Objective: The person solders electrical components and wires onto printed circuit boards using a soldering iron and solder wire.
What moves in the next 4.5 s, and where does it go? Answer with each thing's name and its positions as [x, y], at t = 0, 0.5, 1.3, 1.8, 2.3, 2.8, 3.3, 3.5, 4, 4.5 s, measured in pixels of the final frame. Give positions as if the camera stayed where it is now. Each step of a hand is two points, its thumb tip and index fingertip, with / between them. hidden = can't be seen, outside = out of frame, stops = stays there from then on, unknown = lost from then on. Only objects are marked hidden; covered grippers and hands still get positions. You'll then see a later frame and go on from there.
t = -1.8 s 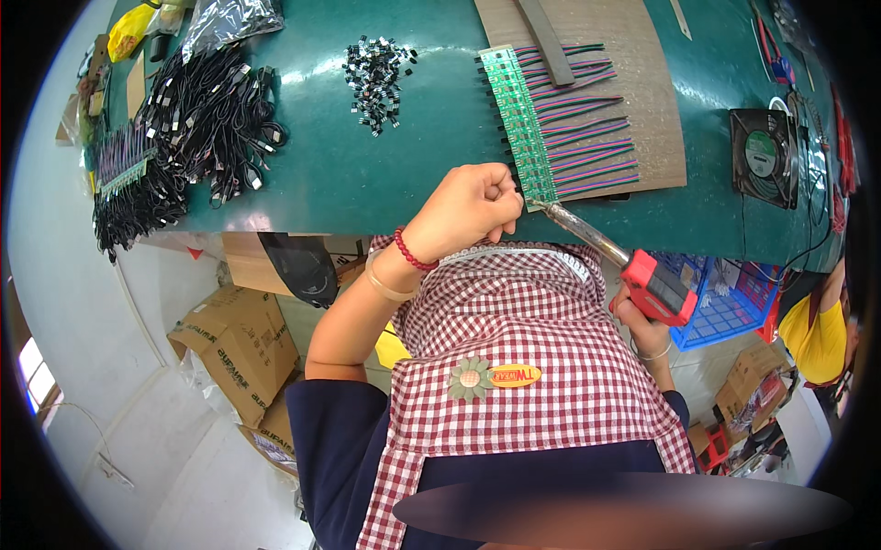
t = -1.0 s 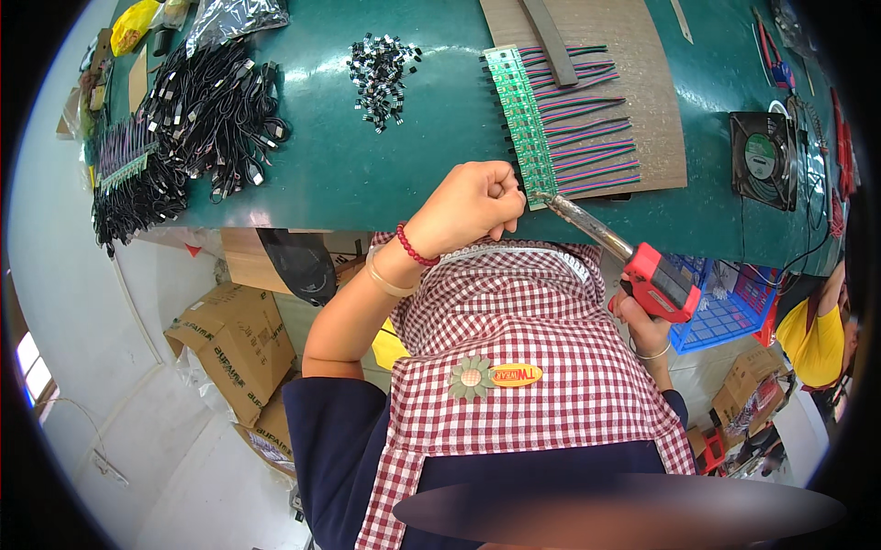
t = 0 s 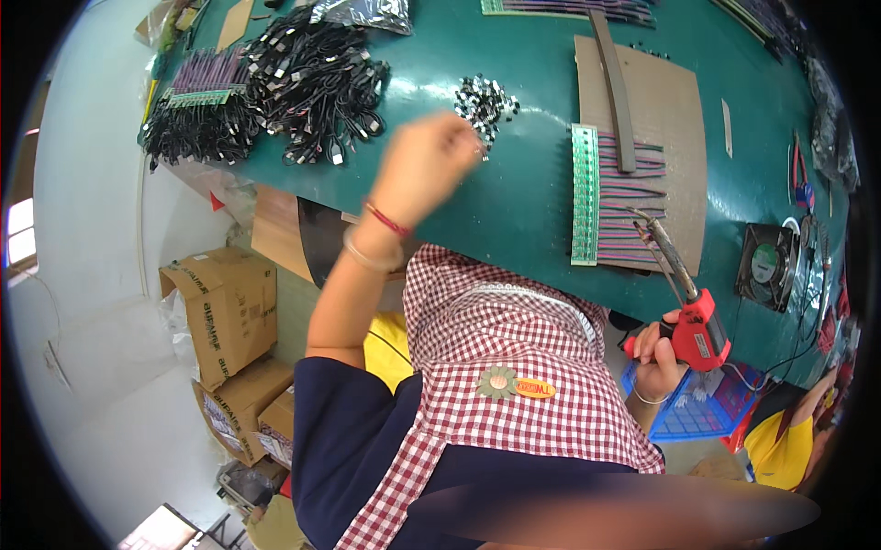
red soldering gun: [694, 319] [708, 314] [731, 305] [726, 284] [723, 278] [740, 278] [743, 266] [744, 267] [697, 204] [681, 198]
bunch of black USB cables: hidden hidden [331, 50] [353, 131] [428, 161] [441, 166] [452, 169] [462, 170] stops
left hand: [463, 145]/[452, 134] [368, 88]/[351, 61] [346, 58]/[338, 34] [345, 120]/[317, 105] [419, 155]/[375, 131] [407, 160]/[392, 142] [430, 194]/[442, 155] [431, 198]/[444, 152] [561, 256]/[564, 252] [597, 257]/[588, 257]

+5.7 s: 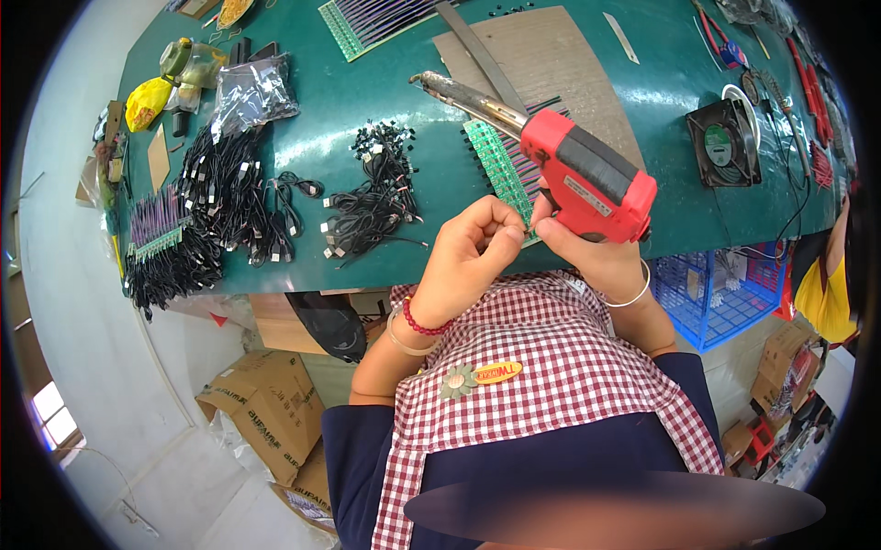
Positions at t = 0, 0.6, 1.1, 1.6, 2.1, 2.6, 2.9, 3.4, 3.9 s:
red soldering gun: [566, 155] [558, 127] [621, 149] [605, 172] [602, 180] [605, 186] [600, 190] [605, 189] [640, 173]
coiled black USB cable: [487, 239] [488, 218] [454, 136] [461, 136] hidden hidden hidden hidden [401, 157]
left hand: [519, 231]/[518, 232] [509, 207]/[505, 201] [469, 137]/[465, 131] [469, 135]/[463, 133] [469, 135]/[464, 136] [469, 136]/[463, 136] [468, 135]/[465, 136] [468, 134]/[464, 134] [367, 172]/[361, 161]
right hand: [540, 228]/[541, 186] [535, 193]/[539, 171] [604, 199]/[603, 175] [591, 216]/[594, 204] [591, 220]/[596, 213] [591, 229]/[597, 220] [587, 232]/[592, 225] [590, 233]/[593, 220] [616, 218]/[617, 191]

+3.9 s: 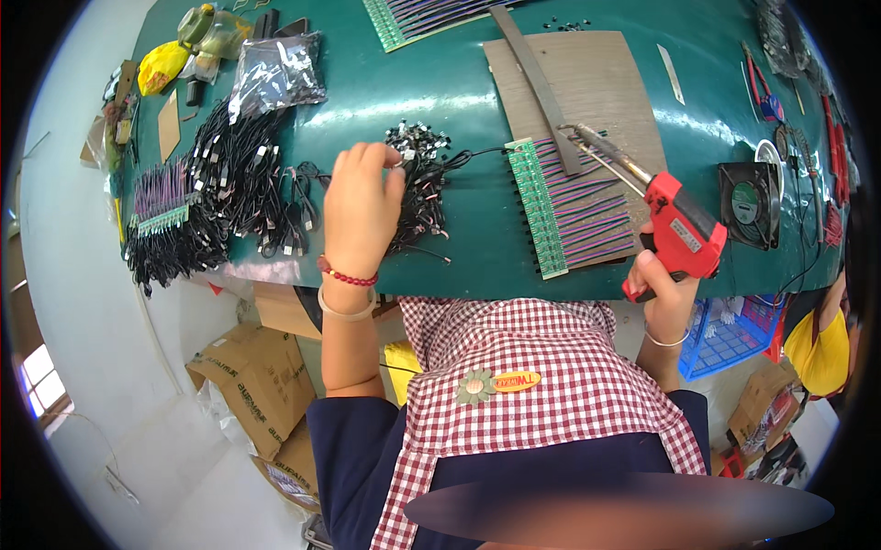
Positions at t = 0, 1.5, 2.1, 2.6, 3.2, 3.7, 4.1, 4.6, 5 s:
red soldering gun: [670, 212] [600, 171] [629, 155] [615, 177] [613, 165] [600, 160] [657, 177] [630, 215] [628, 217]
coiled black USB cable: hidden [509, 248] [516, 239] [525, 243] [513, 234] [513, 232] [498, 176] hidden hidden
left hand: [402, 170]/[397, 158] [536, 242]/[533, 238] [543, 235]/[534, 237] [542, 238]/[535, 239] [546, 225]/[540, 238] [542, 222]/[532, 224] [506, 174]/[500, 172] [502, 151]/[495, 156] [504, 152]/[494, 156]
right hand: [642, 252]/[646, 225] [568, 236]/[572, 217] [586, 215]/[598, 173] [571, 235]/[578, 218] [585, 230]/[592, 207] [567, 220]/[575, 201] [625, 226]/[633, 195] [615, 252]/[618, 245] [613, 255]/[618, 247]

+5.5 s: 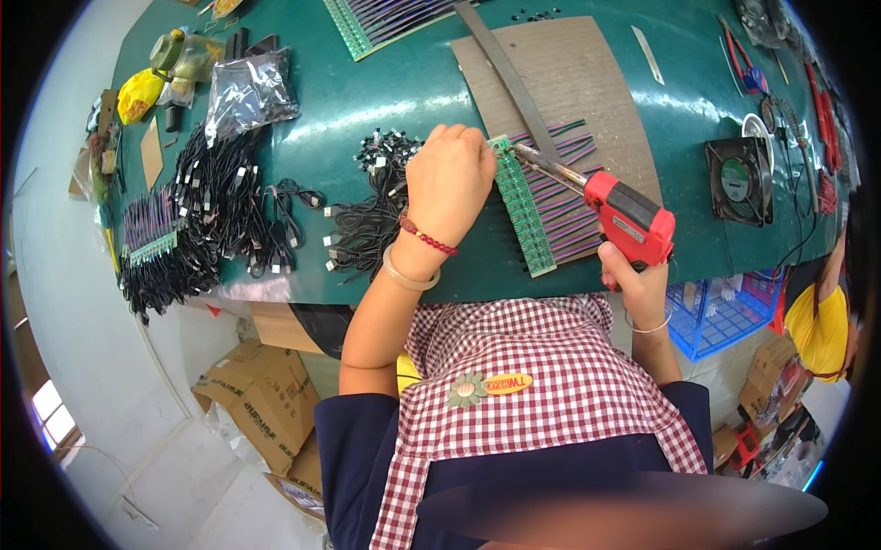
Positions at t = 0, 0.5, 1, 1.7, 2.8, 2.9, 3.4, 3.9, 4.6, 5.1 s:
red soldering gun: [615, 206] [625, 208] [620, 212] [617, 216] [636, 205] [635, 204] [658, 196] [668, 188] [624, 184] [643, 156]
coiled black USB cable: hidden hidden hidden hidden hidden hidden [371, 179] [330, 187] [425, 201] [532, 263]
left hand: [483, 150]/[474, 155] [482, 150]/[473, 156] [482, 151]/[473, 156] [483, 152]/[474, 157] [481, 151]/[473, 155] [479, 152]/[472, 155] [372, 178]/[363, 173] [319, 181]/[324, 182] [410, 233]/[379, 225] [551, 251]/[543, 248]
right hand: [604, 247]/[605, 230] [610, 248]/[615, 246] [607, 253]/[608, 234] [603, 255]/[605, 239] [617, 246]/[617, 223] [618, 244]/[617, 220] [639, 235]/[637, 208] [643, 234]/[639, 200] [569, 232]/[573, 225] [592, 204]/[610, 169]

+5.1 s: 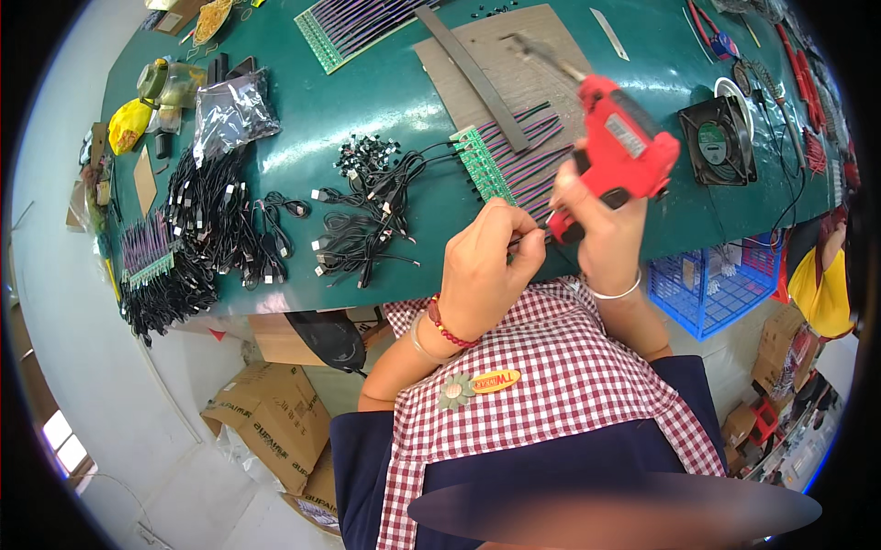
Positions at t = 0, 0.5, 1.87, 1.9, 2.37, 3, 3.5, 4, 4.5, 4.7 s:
red soldering gun: [613, 126] [571, 143] [630, 169] [629, 177] [603, 199] [597, 206] [601, 206] stops
coiled black USB cable: [515, 245] [499, 282] hidden hidden hidden hidden hidden hidden hidden hidden
left hand: [533, 231]/[523, 228] [519, 220]/[522, 228] [466, 167]/[461, 161] [465, 164]/[461, 157] [466, 155]/[463, 151] stops
right hand: [568, 179]/[583, 144] [545, 212]/[545, 196] [606, 214]/[607, 183] [607, 221]/[608, 192] [587, 244]/[591, 224] [584, 248]/[589, 231] stops

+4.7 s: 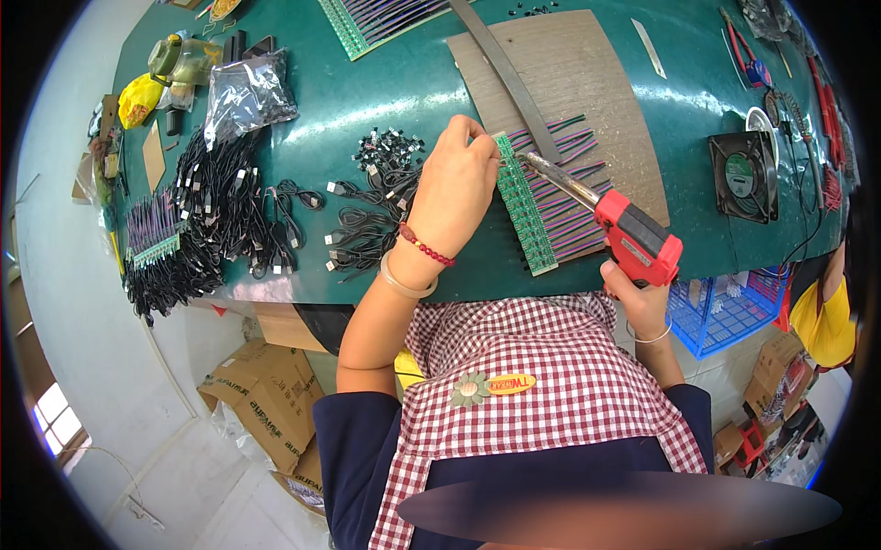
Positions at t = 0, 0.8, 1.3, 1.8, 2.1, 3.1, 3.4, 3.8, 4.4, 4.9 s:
red soldering gun: [625, 225] [615, 233] [618, 233] [621, 234] [612, 232] [624, 232] [632, 231] [659, 220] [681, 206] [672, 195]
coiled black USB cable: hidden hidden hidden hidden hidden hidden hidden hidden [387, 236] [417, 251]
right hand: [605, 265]/[611, 246] [598, 271]/[605, 250] [597, 270]/[605, 253] [601, 273]/[607, 252] [594, 270]/[600, 251] [601, 271]/[607, 252] [605, 269]/[614, 249] [629, 253]/[636, 225] [650, 247]/[652, 216] [628, 244]/[631, 201]

